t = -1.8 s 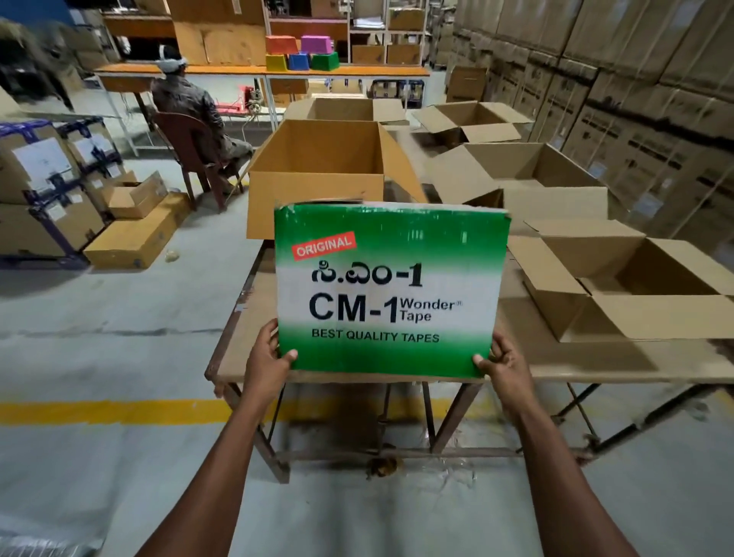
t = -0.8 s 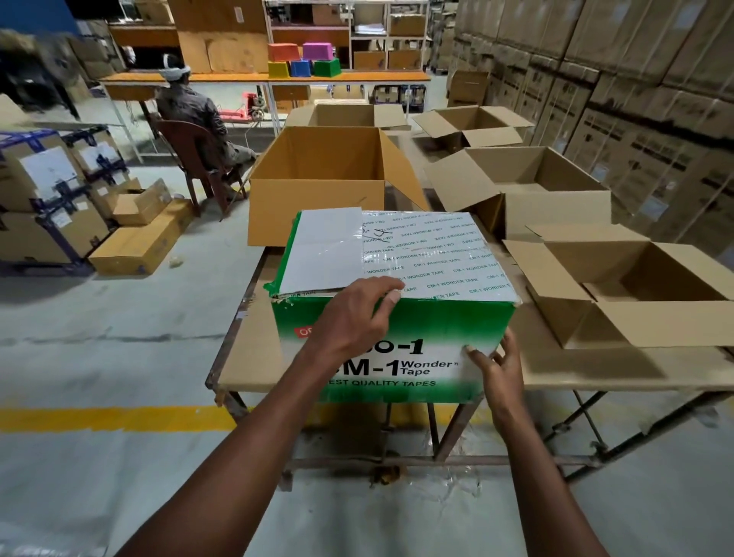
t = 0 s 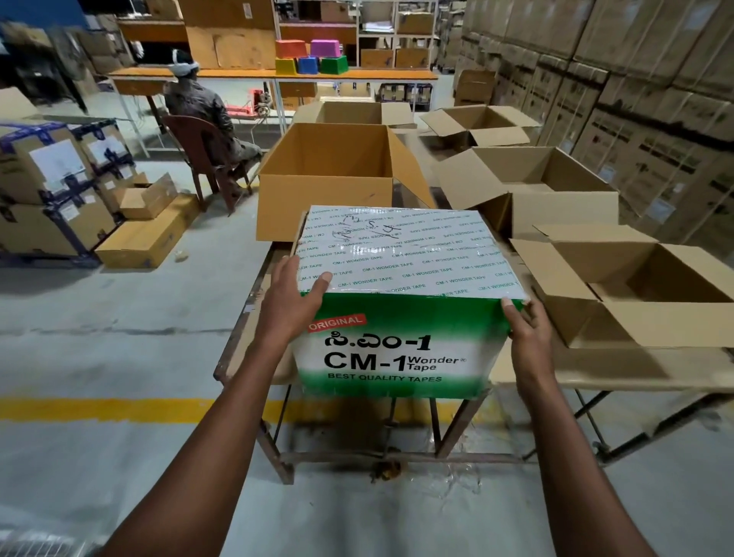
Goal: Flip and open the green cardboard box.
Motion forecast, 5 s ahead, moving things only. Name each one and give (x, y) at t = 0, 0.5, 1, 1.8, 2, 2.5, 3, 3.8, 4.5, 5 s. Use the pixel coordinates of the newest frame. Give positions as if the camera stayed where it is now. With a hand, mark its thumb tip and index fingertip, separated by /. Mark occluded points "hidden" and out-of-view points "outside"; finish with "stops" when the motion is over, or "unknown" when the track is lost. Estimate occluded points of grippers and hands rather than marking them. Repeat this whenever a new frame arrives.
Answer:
left hand: (326, 272)/(302, 255) (326, 277)/(304, 255) (298, 251)/(304, 250) (371, 319)/(361, 284) (373, 318)/(362, 293) (372, 327)/(360, 301) (373, 322)/(361, 296) (375, 302)/(357, 291) (369, 304)/(354, 294) (349, 297)/(338, 289)
right hand: (504, 299)/(508, 287) (503, 291)/(513, 278) (531, 293)/(527, 282) (482, 333)/(487, 300) (457, 283)/(456, 276) (434, 252)/(453, 200) (423, 233)/(440, 209) (386, 286)/(396, 302) (367, 286)/(384, 303) (468, 252)/(495, 236)

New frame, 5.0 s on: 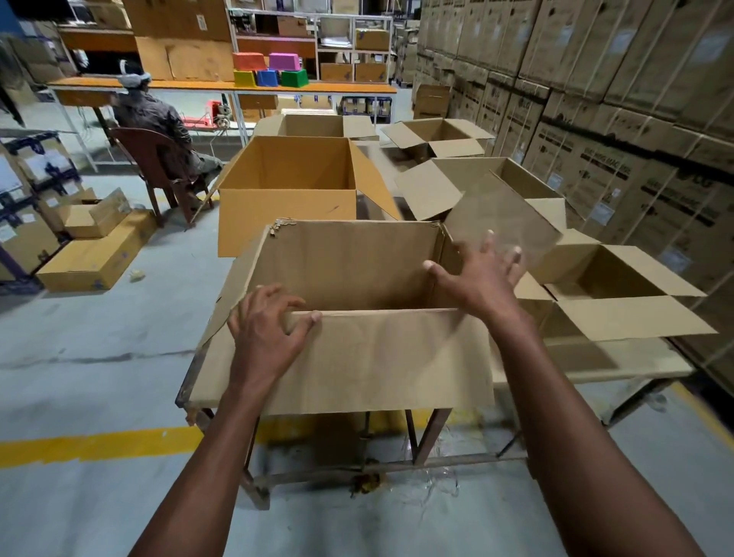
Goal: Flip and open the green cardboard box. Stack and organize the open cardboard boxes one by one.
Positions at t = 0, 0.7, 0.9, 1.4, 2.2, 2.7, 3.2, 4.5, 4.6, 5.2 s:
green and white CM-1 tape box: (360, 312) (364, 312) (362, 313) (357, 312) (378, 302) stops
left hand: (315, 312)/(304, 305) (314, 315)/(296, 300) (314, 316)/(287, 290) (385, 360)/(389, 332) (624, 452)/(627, 440) outside outside (604, 185)/(603, 182) (593, 184)/(591, 180) (563, 176)/(560, 174)
right hand: (428, 261)/(453, 245) (454, 292)/(469, 276) (461, 295)/(481, 276) (515, 340)/(526, 323) (729, 487)/(721, 479) outside outside (613, 193)/(610, 192) (598, 187)/(595, 186) (545, 160)/(543, 159)

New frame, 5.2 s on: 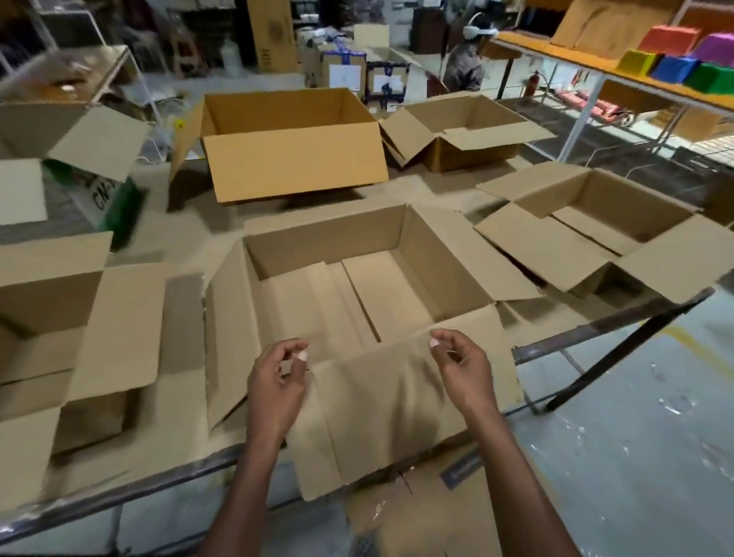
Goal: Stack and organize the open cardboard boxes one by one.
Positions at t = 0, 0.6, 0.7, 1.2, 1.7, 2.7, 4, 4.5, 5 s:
wide shallow brown cardboard box: (356, 316) (365, 308) (364, 305) (364, 310) (358, 325) (365, 322) (351, 331) (339, 331) (335, 329)
left hand: (300, 352)/(307, 344) (281, 361)/(250, 328) (281, 369)/(251, 329) (287, 386)/(256, 349) (332, 410)/(287, 381) (300, 451)/(302, 457) (194, 345)/(171, 294) (189, 341)/(175, 279) (182, 346)/(168, 283)
right hand: (433, 343)/(428, 334) (469, 309)/(490, 294) (467, 310)/(492, 294) (477, 305)/(482, 319) (458, 310)/(501, 310) (535, 333)/(542, 328) (547, 358)/(549, 340) (487, 274)/(484, 266) (467, 264)/(471, 255)

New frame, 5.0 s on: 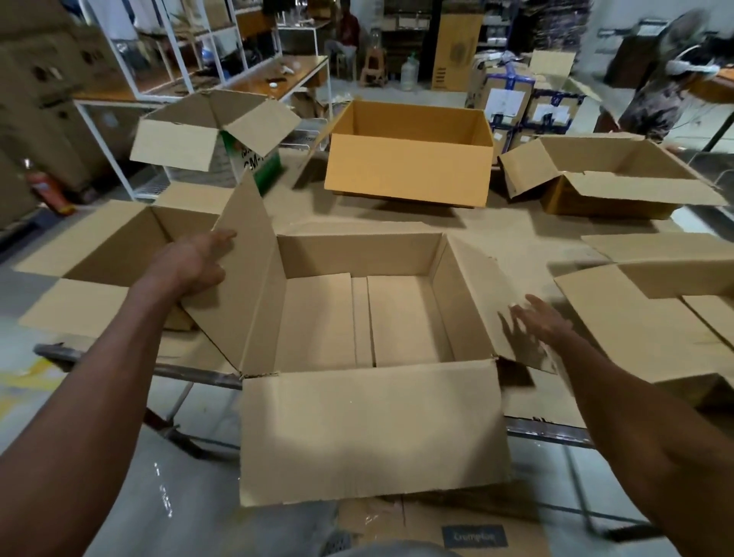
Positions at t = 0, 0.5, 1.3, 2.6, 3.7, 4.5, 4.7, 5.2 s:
wide shallow brown cardboard box: (365, 322) (365, 320) (371, 324) outside outside outside outside outside
left hand: (220, 274)/(231, 228) (213, 274)/(225, 235) (245, 277)/(251, 236) (79, 524)/(97, 440) outside outside outside outside
right hand: (512, 307)/(525, 301) (522, 297)/(538, 292) (512, 265)/(498, 236) outside/(527, 531) outside outside outside outside

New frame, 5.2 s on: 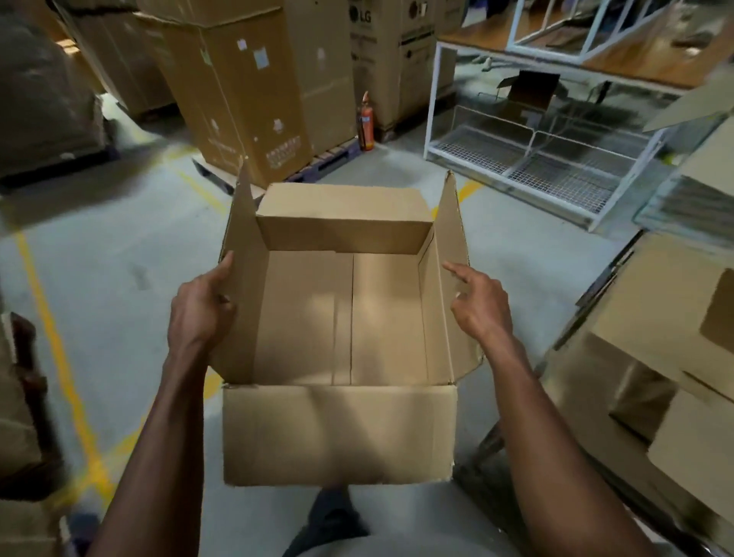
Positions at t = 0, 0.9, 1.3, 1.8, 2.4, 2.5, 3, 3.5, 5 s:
wide shallow brown cardboard box: (342, 315) (461, 144) (524, 112) (603, 80) (699, 74) (712, 74) outside outside outside
left hand: (218, 305)/(229, 249) (411, 114)/(428, 93) (486, 84)/(502, 68) (579, 52)/(603, 37) (678, 50)/(706, 39) (693, 51)/(723, 41) outside outside outside
right hand: (467, 300)/(447, 262) (534, 160)/(537, 140) (589, 127)/(596, 112) (653, 100)/(669, 85) outside outside outside outside outside

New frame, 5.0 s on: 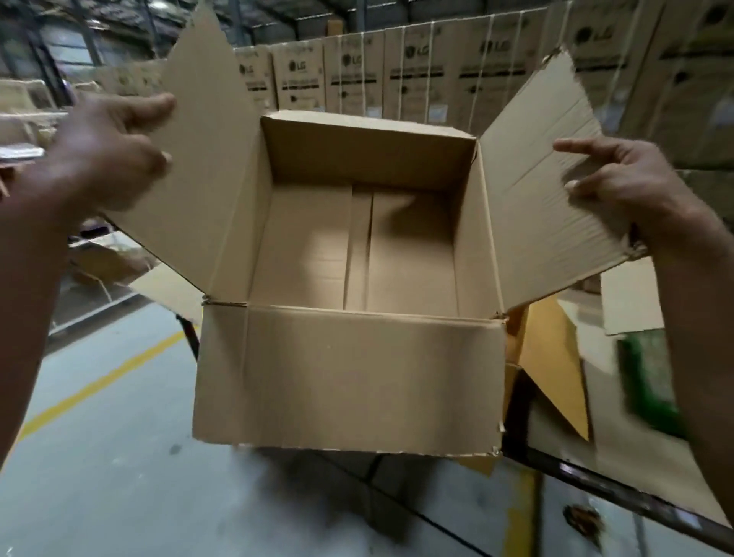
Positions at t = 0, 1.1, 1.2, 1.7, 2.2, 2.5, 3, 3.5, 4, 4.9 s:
wide shallow brown cardboard box: (361, 247) (385, 254) (385, 254) (388, 265) (394, 281) (400, 281) (407, 285) (409, 287) (409, 288) (372, 258)
left hand: (176, 148)/(167, 74) (323, 196)/(332, 176) (322, 196)/(330, 176) (324, 206)/(333, 186) (331, 233)/(340, 216) (329, 247)/(339, 229) (326, 253)/(336, 235) (317, 261)/(328, 248) (317, 263)/(319, 253) (284, 255)/(288, 247)
right hand: (568, 183)/(556, 139) (533, 243)/(527, 217) (531, 243)/(523, 216) (521, 254)/(514, 231) (516, 268)/(510, 249) (514, 290)/(508, 271) (529, 297)/(526, 278) (536, 309)/(538, 292) (528, 307)/(539, 294) (379, 228)/(377, 221)

